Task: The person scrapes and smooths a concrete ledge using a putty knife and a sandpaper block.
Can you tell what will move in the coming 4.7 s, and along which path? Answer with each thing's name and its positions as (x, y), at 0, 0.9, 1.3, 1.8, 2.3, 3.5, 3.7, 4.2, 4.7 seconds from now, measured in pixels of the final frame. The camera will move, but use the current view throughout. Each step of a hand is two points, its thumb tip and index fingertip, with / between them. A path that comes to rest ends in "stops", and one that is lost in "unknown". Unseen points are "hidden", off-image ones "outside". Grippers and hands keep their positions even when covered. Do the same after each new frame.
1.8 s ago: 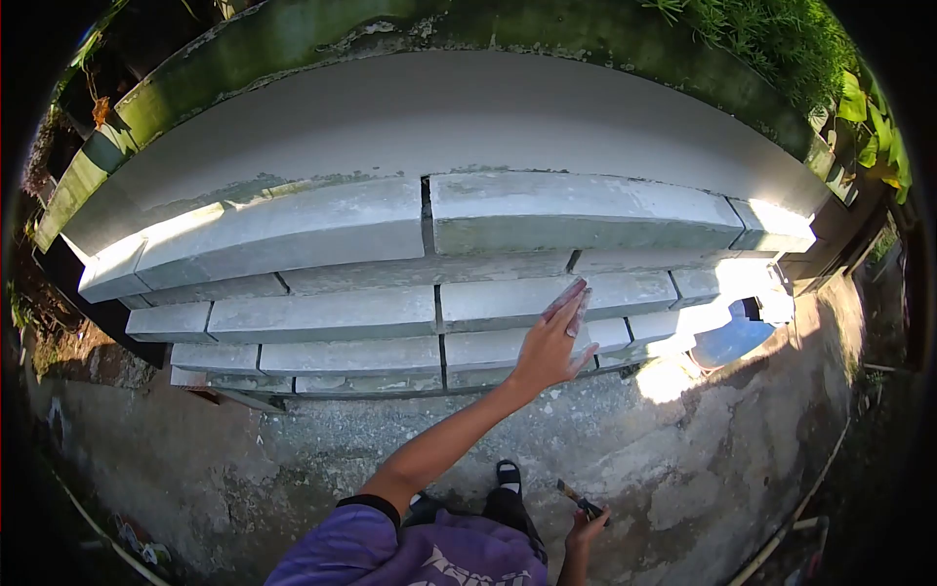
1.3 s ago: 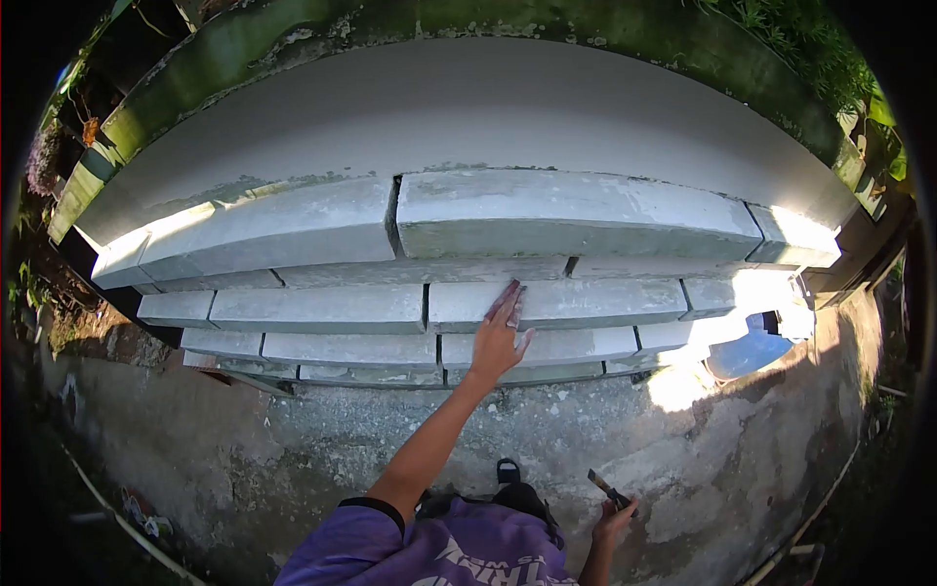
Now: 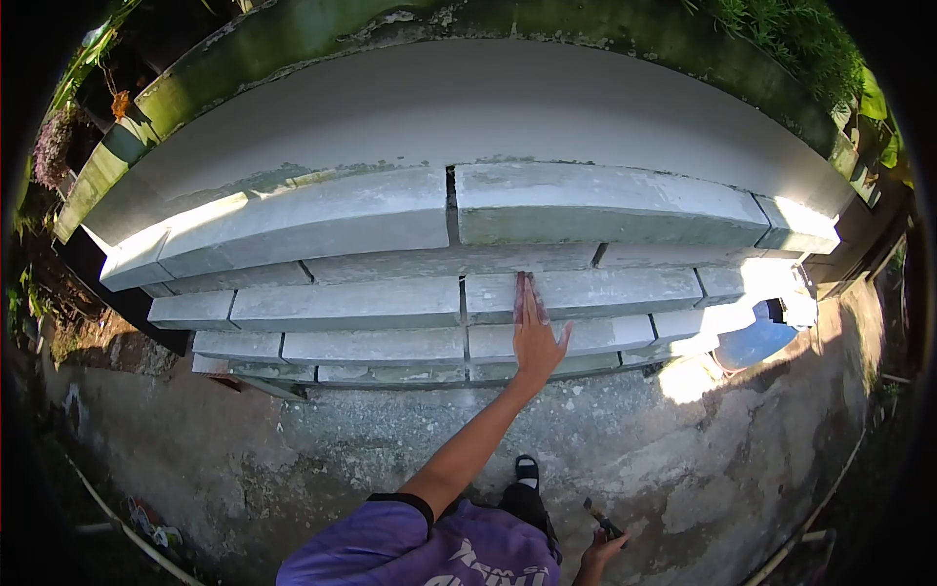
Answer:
putty knife with black handle: (603, 522) (637, 459) (639, 474) (624, 494) (593, 511) (524, 172) (526, 158) (519, 156) (458, 156)
sandpaper block: (526, 297) (518, 354) (455, 358) (483, 346) (410, 454) hidden hidden (390, 461) (376, 466)
left hand: (570, 320)/(529, 285) (537, 371)/(522, 342) (475, 377)/(461, 347) (503, 361)/(480, 335) (429, 467)/(415, 447) (370, 467)/(365, 466) (384, 445)/(376, 443) (395, 438)/(384, 435) (382, 446)/(369, 440)
right hand: (622, 529)/(622, 526) (661, 460)/(653, 460) (650, 476)/(656, 471) (644, 494)/(639, 491) (616, 523)/(605, 517) (550, 181)/(560, 169) (547, 171)/(555, 158) (536, 164)/(547, 153) (482, 162)/(495, 150)

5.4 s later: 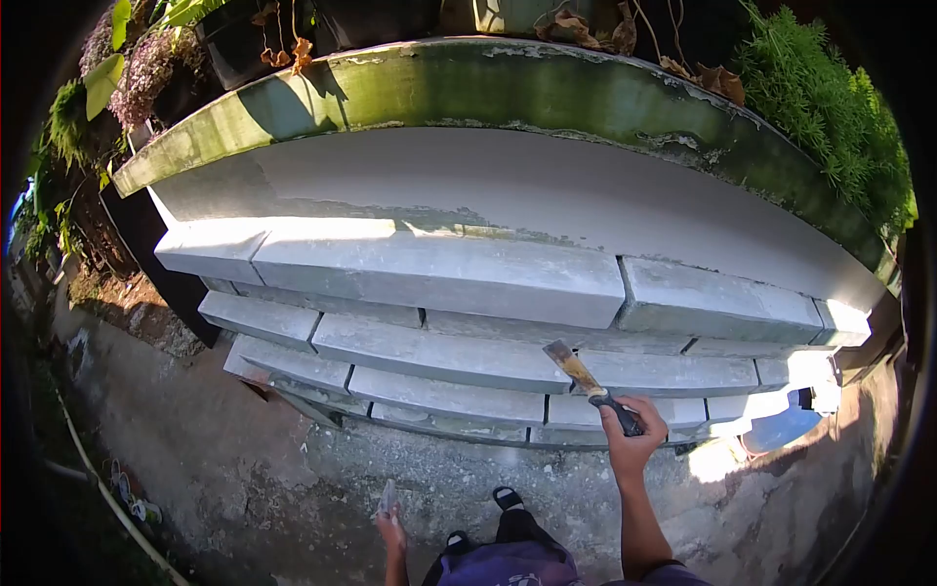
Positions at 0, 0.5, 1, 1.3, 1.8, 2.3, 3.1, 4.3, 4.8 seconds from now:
putty knife with black handle: (596, 393) (587, 535) (656, 538) (684, 553) (714, 559) (688, 535) (448, 533) (230, 252) (221, 207)
sandpaper block: (387, 498) (391, 371) (600, 291) (706, 303) (742, 428) (458, 584) hidden (182, 410) (167, 248)
left hand: (401, 498)/(381, 483) (425, 401)/(397, 358) (636, 318)/(617, 273) (736, 325)/(710, 288) (738, 456)/(747, 430) outside/(464, 584) (345, 585)/(351, 578) (187, 403)/(187, 397) (174, 267)/(167, 241)
right hand: (604, 408)/(615, 401) (589, 548)/(592, 548) (653, 554)/(658, 550) (682, 565)/(686, 562) (709, 571)/(713, 569) (684, 552)/(691, 544) (456, 542)/(450, 543) (227, 276)/(235, 251) (212, 225)/(228, 204)

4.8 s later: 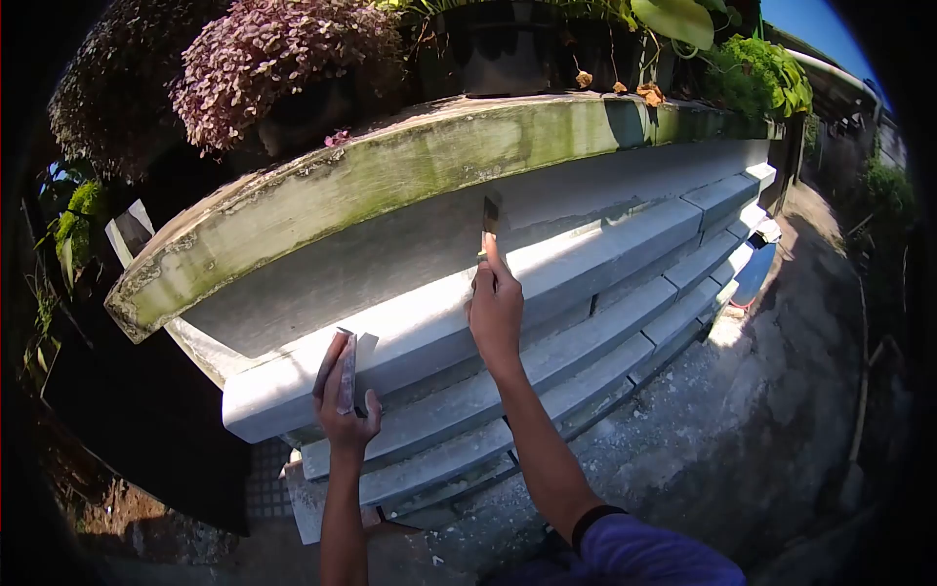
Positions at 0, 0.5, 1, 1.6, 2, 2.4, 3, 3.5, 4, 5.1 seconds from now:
putty knife with black handle: (488, 243) (472, 262) (476, 259) (483, 247) (474, 249) (476, 253) (465, 279) (472, 276) (470, 272) (600, 498)
sandpaper block: (340, 369) (342, 369) (343, 370) (344, 368) (344, 368) (343, 369) (342, 370) (343, 368) (344, 370) (415, 305)
left hand: (364, 394)/(349, 352) (363, 389)/(354, 358) (363, 385)/(353, 357) (365, 387)/(353, 359) (368, 388)/(355, 359) (367, 391)/(354, 360) (369, 391)/(355, 359) (368, 391)/(355, 359) (368, 391)/(354, 358) (454, 348)/(429, 287)
right hand: (485, 269)/(489, 240) (464, 270)/(481, 248) (470, 258)/(493, 237) (466, 243)/(493, 229) (458, 247)/(476, 231) (459, 243)/(485, 229) (465, 256)/(490, 241) (469, 260)/(490, 248) (464, 255)/(485, 240) (585, 483)/(584, 465)

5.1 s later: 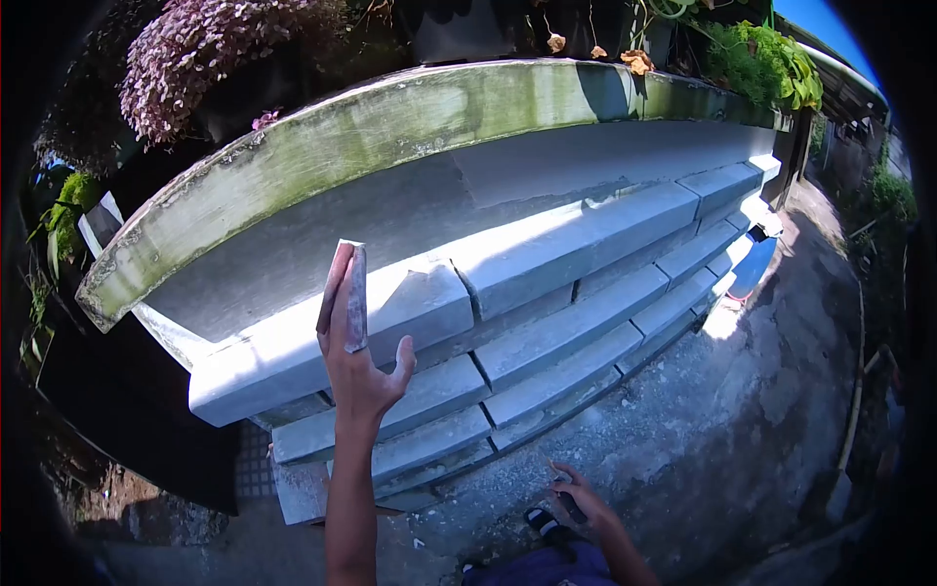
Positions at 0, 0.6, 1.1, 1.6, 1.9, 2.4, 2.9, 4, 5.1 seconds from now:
putty knife with black handle: (568, 501) (615, 454) (585, 418) (554, 247) (460, 245) (449, 234) (439, 224) (420, 227) (356, 294)
sandpaper block: (347, 294) (563, 240) (374, 431) (391, 501) (399, 529) (411, 562) (407, 564) (406, 571) (411, 582)
left hand: (392, 342)/(361, 276) (606, 274)/(560, 229) (418, 438)/(376, 418) (442, 552)/(423, 563) (452, 557)/(436, 567) (435, 562)/(424, 569) (430, 564)/(422, 573) (426, 573)/(409, 575) (434, 584)/(419, 585)
right hand: (552, 485)/(554, 465) (606, 447)/(600, 427) (601, 436)/(585, 408) (566, 284)/(585, 267) (463, 282)/(464, 279) (417, 340)/(431, 292) (387, 308)/(408, 282) (371, 334)/(387, 304) (334, 293)/(360, 267)

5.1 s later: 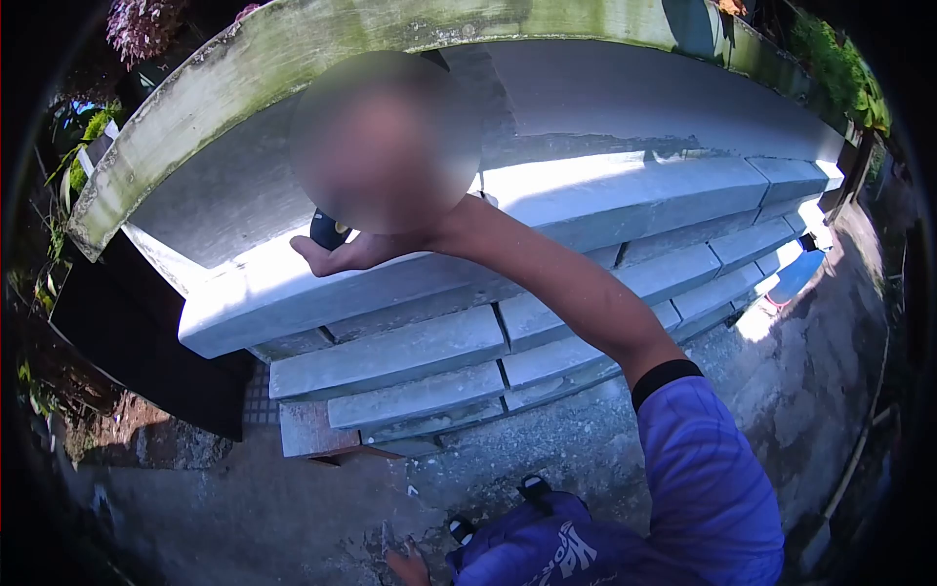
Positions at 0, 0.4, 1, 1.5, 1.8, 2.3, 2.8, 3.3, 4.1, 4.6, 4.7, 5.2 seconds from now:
putty knife with black handle: (340, 217) (386, 137) (366, 218) (395, 162) (433, 133) (449, 133) (446, 139) (465, 166) (465, 174) (468, 172) (476, 176) (477, 195)
sandpaper block: (389, 541) (372, 535) (362, 537) (367, 540) (372, 537) (374, 533) (372, 532) (376, 537) (385, 537) (390, 536) (394, 537) (419, 555)
left hand: (412, 547)/(396, 545) (390, 540)/(374, 537) (380, 542)/(364, 537) (389, 541)/(374, 539) (394, 542)/(386, 546) (397, 538)/(380, 538) (393, 541)/(379, 542) (399, 545)/(386, 545) (410, 541)/(400, 543) (418, 543)/(408, 545) (421, 543)/(411, 545) (450, 556)/(437, 557)
right hand: (312, 215)/(348, 182) (330, 182)/(363, 158) (333, 245)/(365, 219) (340, 245)/(366, 227) (349, 226)/(374, 218) (368, 214)/(389, 211) (380, 223)/(405, 215) (387, 241)/(420, 241) (387, 241)/(418, 237) (394, 243)/(423, 236) (399, 261)/(430, 250) (413, 278)/(445, 257)

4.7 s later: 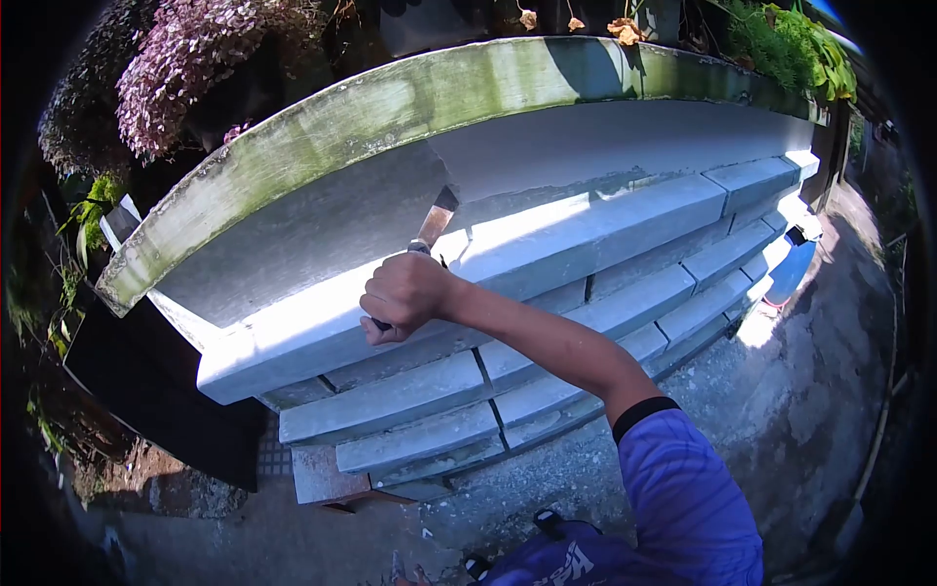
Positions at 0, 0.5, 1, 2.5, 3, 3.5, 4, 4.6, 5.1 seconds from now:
putty knife with black handle: (419, 248) (420, 263) (547, 467) (755, 447) (744, 451) (712, 472) (700, 489) (674, 434) (661, 471)
sandpaper block: (398, 565) (421, 580) outside (661, 222) (427, 344) (537, 533) (379, 289) (419, 220) (410, 220)
left hand: (424, 570)/(415, 573) (450, 580)/(439, 583) outside (681, 255)/(667, 218) (470, 333)/(429, 316) (528, 528)/(530, 529) (434, 336)/(412, 264) (398, 251)/(414, 220) (381, 256)/(376, 219)
right hand: (366, 319)/(388, 310) (376, 332)/(399, 314) (519, 513)/(531, 510) (764, 431)/(751, 439) (754, 435)/(741, 442) (728, 453)/(715, 462) (713, 468)/(705, 472) (698, 416)/(683, 421) (678, 457)/(662, 462)

